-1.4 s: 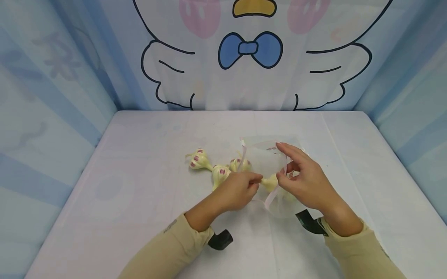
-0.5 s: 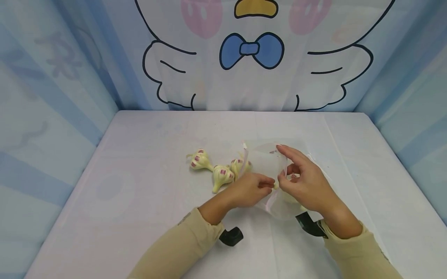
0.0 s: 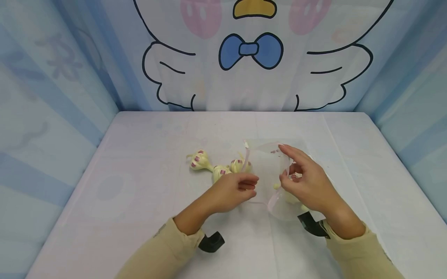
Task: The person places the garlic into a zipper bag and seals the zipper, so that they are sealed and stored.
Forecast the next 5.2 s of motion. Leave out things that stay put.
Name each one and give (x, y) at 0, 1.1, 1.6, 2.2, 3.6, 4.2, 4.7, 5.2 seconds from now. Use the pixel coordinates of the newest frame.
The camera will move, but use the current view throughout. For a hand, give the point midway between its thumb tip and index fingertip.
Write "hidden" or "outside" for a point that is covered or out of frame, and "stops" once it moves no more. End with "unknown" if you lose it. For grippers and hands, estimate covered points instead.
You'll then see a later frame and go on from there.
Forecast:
purple-streaked garlic bulb: (221, 172) (222, 175) (223, 175) (222, 170) (260, 177) (268, 188) (273, 189) (273, 188)
left hand: (258, 185) (219, 174) (218, 172) (216, 171) (248, 178) (257, 183) (262, 184) (264, 182)

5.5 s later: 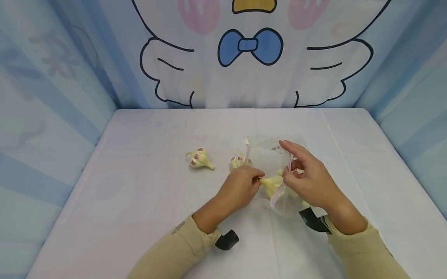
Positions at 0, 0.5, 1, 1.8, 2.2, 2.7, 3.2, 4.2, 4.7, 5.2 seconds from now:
purple-streaked garlic bulb: (275, 185) (277, 186) (281, 189) (284, 191) stops
left hand: (263, 179) (265, 182) (270, 182) (276, 182) (272, 182) (263, 179) (240, 163) (239, 162) (235, 163) (228, 163)

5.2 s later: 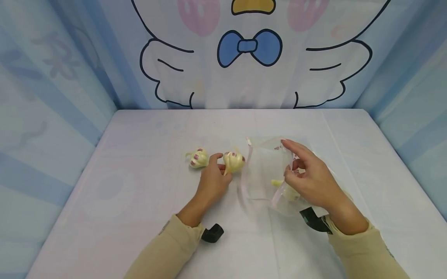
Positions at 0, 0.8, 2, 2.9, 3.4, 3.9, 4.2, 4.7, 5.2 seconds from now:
purple-streaked garlic bulb: (234, 161) (240, 158) (269, 168) (273, 165) (276, 164) (279, 165) stops
left hand: (228, 163) (232, 162) (258, 170) (263, 168) (266, 168) (272, 171) (274, 171) (273, 170) (263, 167)

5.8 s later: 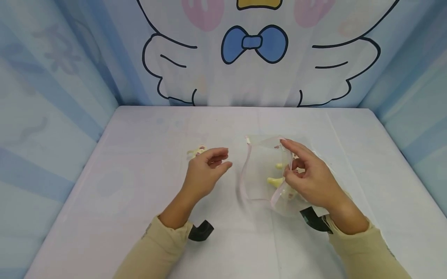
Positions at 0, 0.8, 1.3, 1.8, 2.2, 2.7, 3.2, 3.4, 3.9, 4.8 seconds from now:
purple-streaked garlic bulb: (199, 153) (203, 155) (204, 155) (207, 157) (208, 157) (210, 155) (212, 153) (215, 151) (217, 152) (226, 156)
left hand: (231, 157) (207, 149) (207, 152) (212, 154) (213, 155) (208, 155) (210, 153) (209, 154) (210, 155) (212, 157)

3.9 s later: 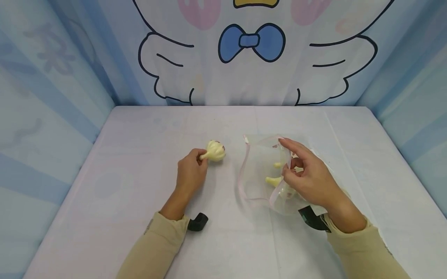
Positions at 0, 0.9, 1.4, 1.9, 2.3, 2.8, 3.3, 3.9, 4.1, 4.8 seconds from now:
purple-streaked garlic bulb: (215, 152) (224, 156) (238, 168) (249, 177) (256, 182) (263, 185) (266, 186) (270, 188) (273, 188) (275, 189)
left hand: (208, 155) (210, 157) (223, 167) (236, 175) (245, 180) (254, 182) (253, 180) (257, 185) (259, 187) (261, 186)

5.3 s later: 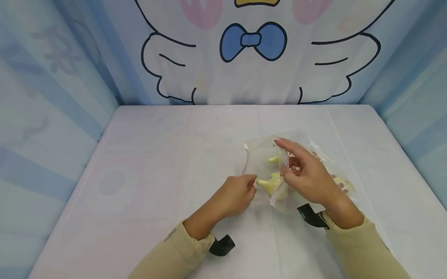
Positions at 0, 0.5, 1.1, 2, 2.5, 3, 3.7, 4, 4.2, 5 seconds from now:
clear zipper bag: (283, 170) (283, 169) (282, 169) (284, 169) (281, 168) (276, 155) (273, 148) (275, 147) (275, 147) (277, 141)
purple-streaked garlic bulb: (279, 160) (281, 159) (281, 159) (281, 159) (279, 158) (270, 142) (262, 137) stops
purple-streaked garlic bulb: (274, 184) (274, 184) (274, 184) (274, 184) (273, 184) (274, 171) (274, 164) (275, 163) (277, 163) (271, 163)
left hand: (257, 182) (249, 173) (243, 156) (248, 145) (245, 141) (232, 136) (226, 140) (226, 144) (227, 148) (233, 156)
right hand: (278, 155) (277, 153) (279, 154) (276, 154) (279, 157) (289, 152) (298, 152) (302, 153) (303, 154) (254, 157)

